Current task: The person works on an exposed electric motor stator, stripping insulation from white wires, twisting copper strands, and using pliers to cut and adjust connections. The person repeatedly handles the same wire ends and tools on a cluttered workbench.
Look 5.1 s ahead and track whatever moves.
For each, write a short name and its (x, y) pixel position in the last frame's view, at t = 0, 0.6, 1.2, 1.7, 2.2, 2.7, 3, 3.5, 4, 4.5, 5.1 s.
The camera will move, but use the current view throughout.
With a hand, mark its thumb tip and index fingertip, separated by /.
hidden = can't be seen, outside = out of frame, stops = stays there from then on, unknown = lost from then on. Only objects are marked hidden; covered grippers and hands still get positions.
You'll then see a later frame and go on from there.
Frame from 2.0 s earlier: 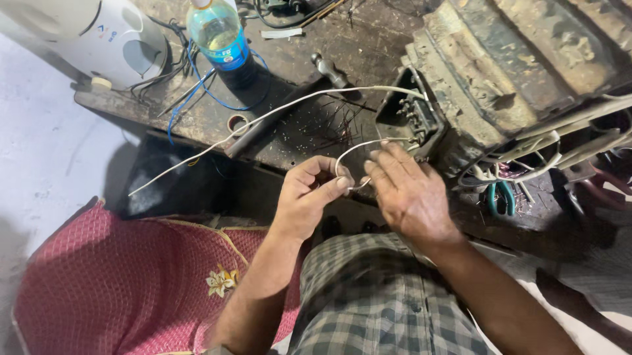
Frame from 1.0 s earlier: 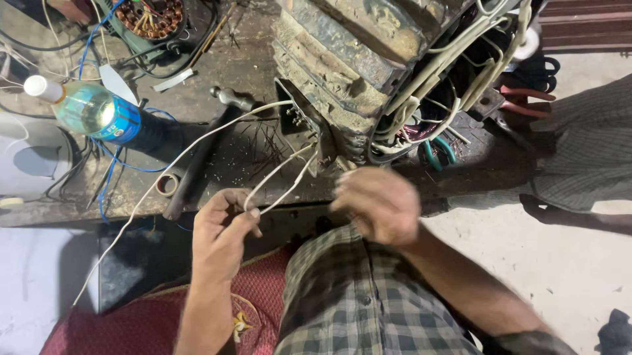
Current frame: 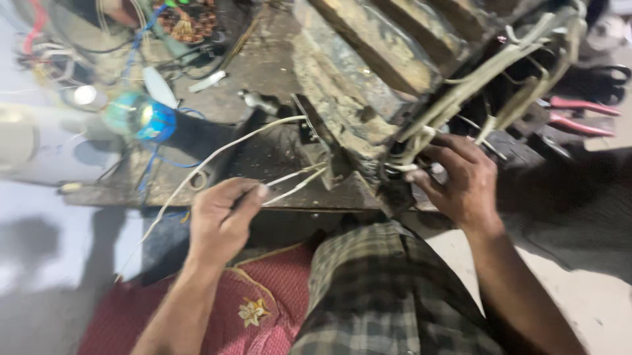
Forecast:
red-handled pliers: (548, 113) (548, 113) (554, 93) (527, 153) (493, 229) (277, 207) (255, 208) (271, 203) (289, 210) (326, 227) (278, 246)
short white wire lead: (291, 176) (293, 167) (287, 161) (293, 159) (277, 167) (270, 170) (274, 169) (274, 170) (258, 154) stops
short white wire lead: (298, 186) (306, 183) (300, 178) (301, 174) (274, 184) (253, 187) (256, 183) (246, 183) (238, 189) (215, 195) (218, 196)
left hand: (264, 189)/(265, 189) (250, 192)/(254, 177) (247, 199)/(251, 191) (265, 192)/(267, 181) (263, 197)/(264, 188) (266, 200)/(264, 191) (274, 201)/(277, 195) (276, 199)/(277, 192) (272, 201)/(269, 190) (253, 210)/(259, 205) (261, 208)/(256, 181)
right hand: (411, 172)/(426, 151) (436, 177)/(448, 156) (563, 123)/(562, 108) (565, 116)/(569, 109) (470, 234)/(482, 224) (313, 235)/(311, 203) (294, 233)/(293, 204) (306, 218)/(316, 202) (315, 237)/(326, 222) (353, 260)/(353, 237) (319, 278)/(315, 265)

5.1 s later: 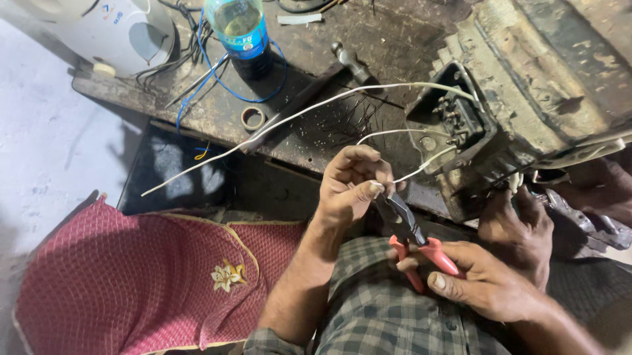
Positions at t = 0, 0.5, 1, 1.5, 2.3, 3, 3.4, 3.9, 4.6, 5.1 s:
red-handled pliers: (413, 237) (420, 237) (429, 241) (454, 172) (456, 163) (487, 165) (618, 165) (345, 174) (329, 148) (336, 149)
short white wire lead: (397, 130) (397, 130) (397, 130) (417, 138) hidden hidden (386, 133) (402, 137) stops
short white wire lead: (423, 167) (427, 165) (408, 156) (391, 168) (399, 161) stops
long white wire lead: (363, 88) (363, 88) (363, 88) (363, 88) (363, 88) (363, 88) (363, 88) (337, 93) (366, 91) (370, 86)
left hand: (374, 188)/(374, 156) (383, 192)/(377, 166) (353, 155)/(350, 132) (383, 152)/(393, 139) (404, 139)/(407, 122) (406, 139)/(409, 124) (354, 125)/(358, 114) (285, 127)/(279, 108) (298, 133)/(298, 120) (291, 123)/(289, 114)
right hand: (433, 279)/(405, 262) (445, 268)/(415, 261) (444, 284)/(425, 259) (475, 179)/(499, 161) (487, 170)/(513, 160) (528, 224)/(527, 178) (553, 248)/(546, 227) (351, 215)/(338, 189) (329, 190)/(323, 169) (334, 182)/(332, 188)

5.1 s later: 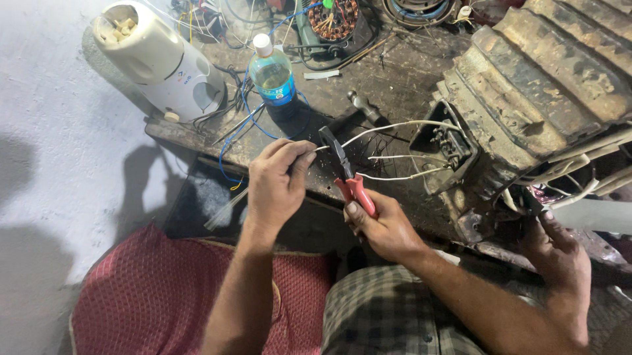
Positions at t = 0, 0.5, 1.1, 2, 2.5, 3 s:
red-handled pliers: (350, 179) (390, 209) (492, 209) (451, 133) (458, 130) (444, 119)
short white wire lead: (400, 178) (400, 178) (414, 195) (397, 188) stops
long white wire lead: (373, 129) (371, 105) (381, 117) (362, 127) (426, 143) (425, 140)
white wire offcut: hidden (271, 102) (350, 140) (317, 112) stops
left hand: (311, 153)/(310, 147) (322, 134)/(330, 128) (358, 212)/(364, 202) (370, 133)/(376, 116) (410, 131)/(413, 120) (397, 114)/(402, 109)
right hand: (346, 205)/(346, 213) (387, 271)/(378, 219) (486, 239)/(494, 203) (489, 152)/(517, 131) (473, 169)/(485, 140) (482, 158)/(449, 125)

